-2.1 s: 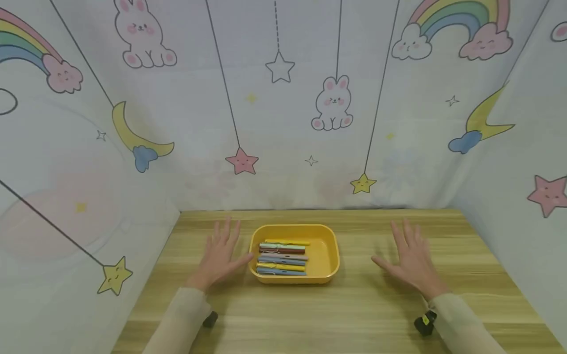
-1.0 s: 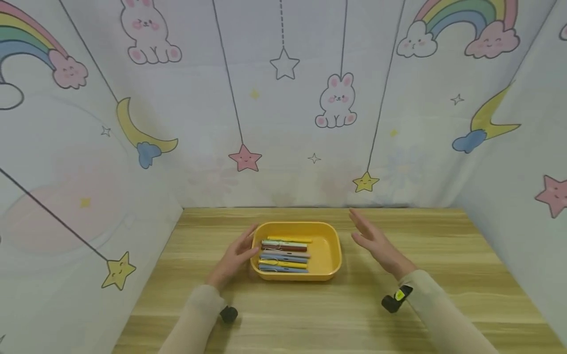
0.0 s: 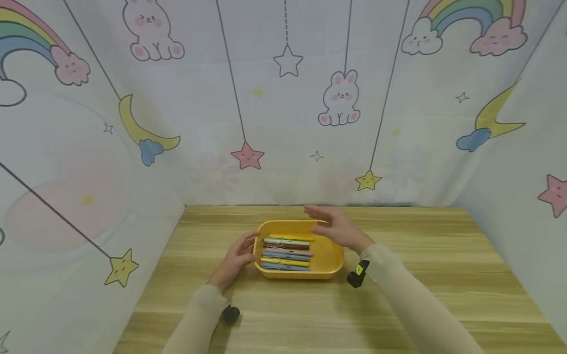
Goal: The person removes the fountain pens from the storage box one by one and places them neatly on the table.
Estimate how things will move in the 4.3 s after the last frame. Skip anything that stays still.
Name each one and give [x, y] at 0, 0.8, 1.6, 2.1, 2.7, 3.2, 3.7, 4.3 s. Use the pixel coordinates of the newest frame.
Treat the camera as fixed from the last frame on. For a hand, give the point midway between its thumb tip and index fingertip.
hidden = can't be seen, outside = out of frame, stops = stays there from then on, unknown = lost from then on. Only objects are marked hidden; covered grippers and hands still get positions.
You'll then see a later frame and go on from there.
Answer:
yellow fountain pen: [291, 237] [291, 237] [291, 236] [293, 237] [294, 237] [295, 233] [302, 219] [314, 219]
right hand: [302, 217] [296, 232] [298, 236] [298, 235] [298, 232] [299, 227] [306, 222] [321, 220]

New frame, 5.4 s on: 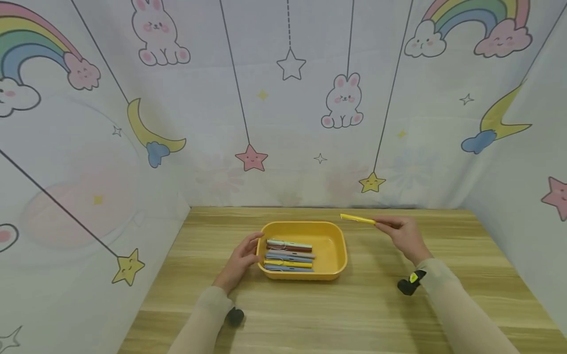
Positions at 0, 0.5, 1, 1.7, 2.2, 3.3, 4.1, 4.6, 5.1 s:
yellow fountain pen: [362, 219] [369, 230] [369, 235] [369, 237] [368, 235] [365, 238] stops
right hand: [367, 220] [374, 229] [371, 234] [370, 236] [369, 235] [368, 224] [333, 215] [312, 219] [301, 228]

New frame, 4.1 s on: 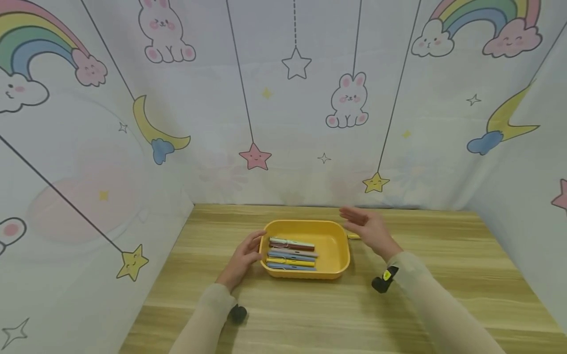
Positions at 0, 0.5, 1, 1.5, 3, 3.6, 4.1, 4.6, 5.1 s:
right hand: [336, 215] [315, 218] [304, 227] [298, 232] [297, 241] [297, 239] [297, 236] [300, 231] [301, 229]

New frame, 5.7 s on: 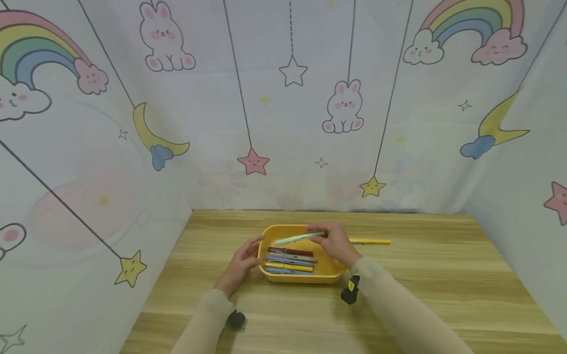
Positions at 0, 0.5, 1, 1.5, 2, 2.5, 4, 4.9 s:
pale green fountain pen: [300, 237] [308, 236] [322, 232] [342, 232] [362, 232] [371, 235] [374, 251] [373, 252]
right hand: [303, 233] [309, 231] [322, 229] [340, 225] [358, 224] [372, 229] [372, 245] [371, 246]

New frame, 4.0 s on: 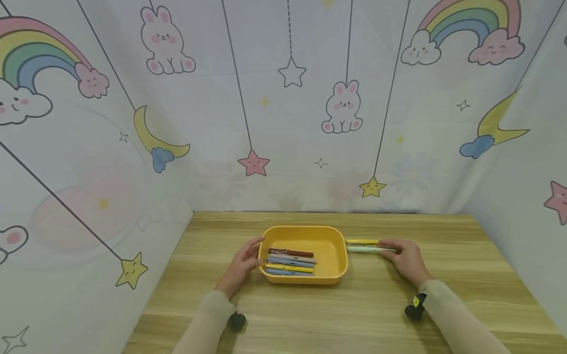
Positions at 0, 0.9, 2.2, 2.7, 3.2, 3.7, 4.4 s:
right hand: [373, 245] [371, 246] [372, 245] [372, 240] [362, 237] [350, 233] [325, 229]

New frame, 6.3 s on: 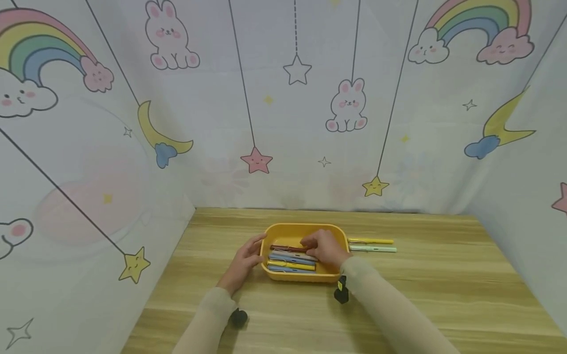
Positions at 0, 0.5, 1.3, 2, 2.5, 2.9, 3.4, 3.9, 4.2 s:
dark red fountain pen: [293, 249] [294, 248] [296, 246] [301, 239] [302, 239] [303, 242] [304, 242] [313, 238] [317, 239]
right hand: [298, 247] [299, 248] [300, 243] [303, 237] [304, 239] [306, 239] [308, 237] [316, 237] [322, 236]

